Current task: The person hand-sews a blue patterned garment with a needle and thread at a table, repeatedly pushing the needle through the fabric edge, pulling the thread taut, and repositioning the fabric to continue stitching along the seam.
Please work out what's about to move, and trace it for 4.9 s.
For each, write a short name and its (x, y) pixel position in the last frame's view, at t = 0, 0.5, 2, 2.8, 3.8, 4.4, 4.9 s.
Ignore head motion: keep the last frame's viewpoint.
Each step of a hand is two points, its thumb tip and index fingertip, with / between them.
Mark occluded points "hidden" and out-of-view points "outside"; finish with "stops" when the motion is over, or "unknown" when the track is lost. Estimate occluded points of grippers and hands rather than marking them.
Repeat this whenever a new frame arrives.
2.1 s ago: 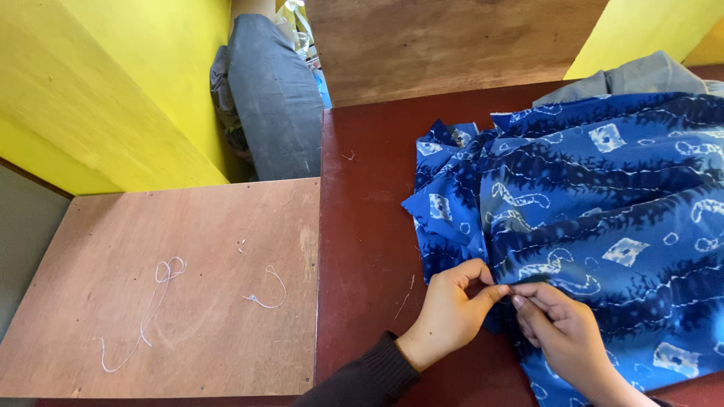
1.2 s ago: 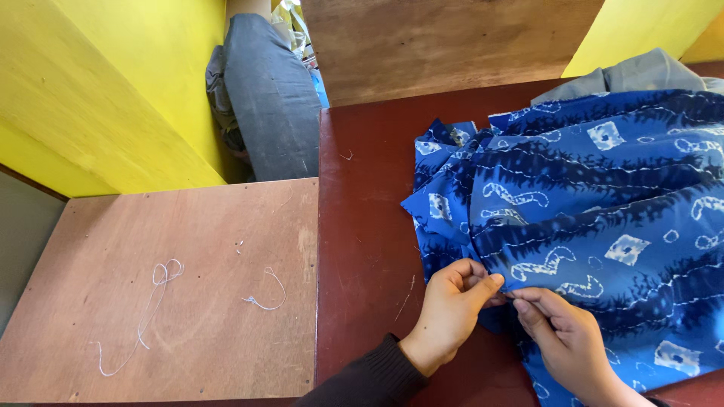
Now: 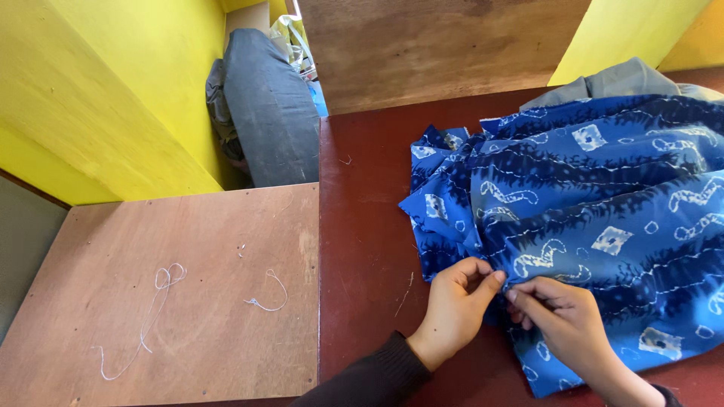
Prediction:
sewing needle with white thread: (507, 288) (502, 267) (503, 279) (517, 259) (567, 157) (507, 265) (501, 249)
left hand: (501, 275)/(498, 284) (499, 272)/(493, 281) (508, 287)/(496, 297) (513, 285)/(504, 291) (519, 311)/(505, 301) (518, 306)/(501, 303) (522, 313)/(493, 316)
right hand: (515, 296)/(509, 295) (509, 273)/(509, 259) (512, 280)/(508, 277) (524, 259)/(518, 255) (574, 148)/(570, 147) (516, 281)/(506, 257) (505, 248)/(506, 243)

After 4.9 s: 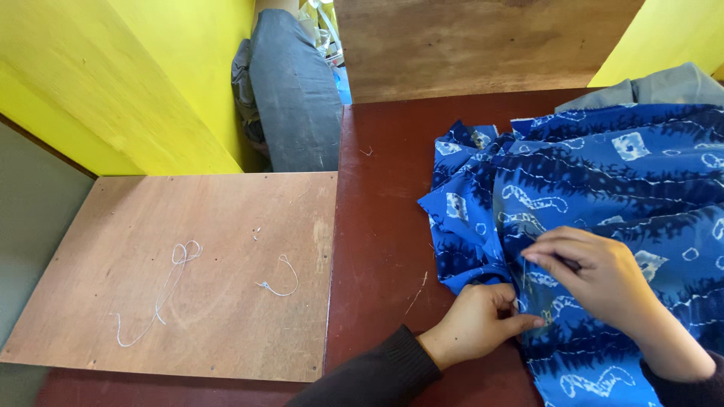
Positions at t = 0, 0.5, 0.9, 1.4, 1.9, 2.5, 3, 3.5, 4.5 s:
sewing needle with white thread: (524, 257) (533, 211) (555, 197) (709, 187) (602, 237) (524, 295) (523, 302) stops
left hand: (540, 326)/(508, 325) (536, 319)/(516, 321) (531, 303)/(510, 305) (516, 286)/(500, 297) (507, 275)/(501, 284) (506, 283)/(502, 287) (513, 295)/(501, 290) stops
right hand: (529, 257)/(529, 251) (542, 212)/(541, 206) (567, 206)/(554, 185) (705, 185)/(714, 160) (614, 252)/(611, 242) (537, 316)/(528, 301) (532, 319)/(527, 309) stops

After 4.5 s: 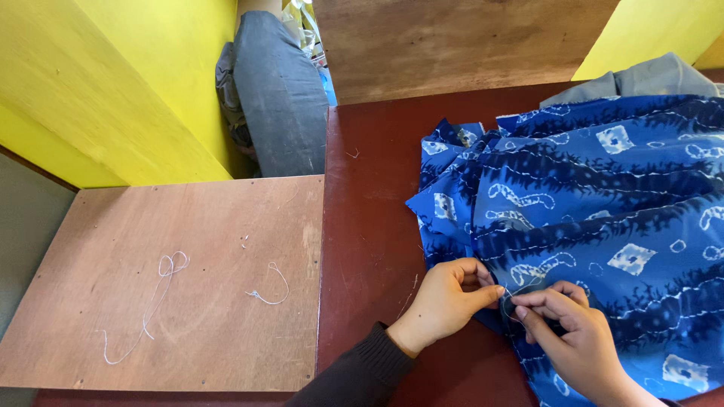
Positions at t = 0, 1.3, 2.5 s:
left hand: (499, 289)/(492, 289) (501, 278)/(495, 290) (495, 274)/(493, 287)

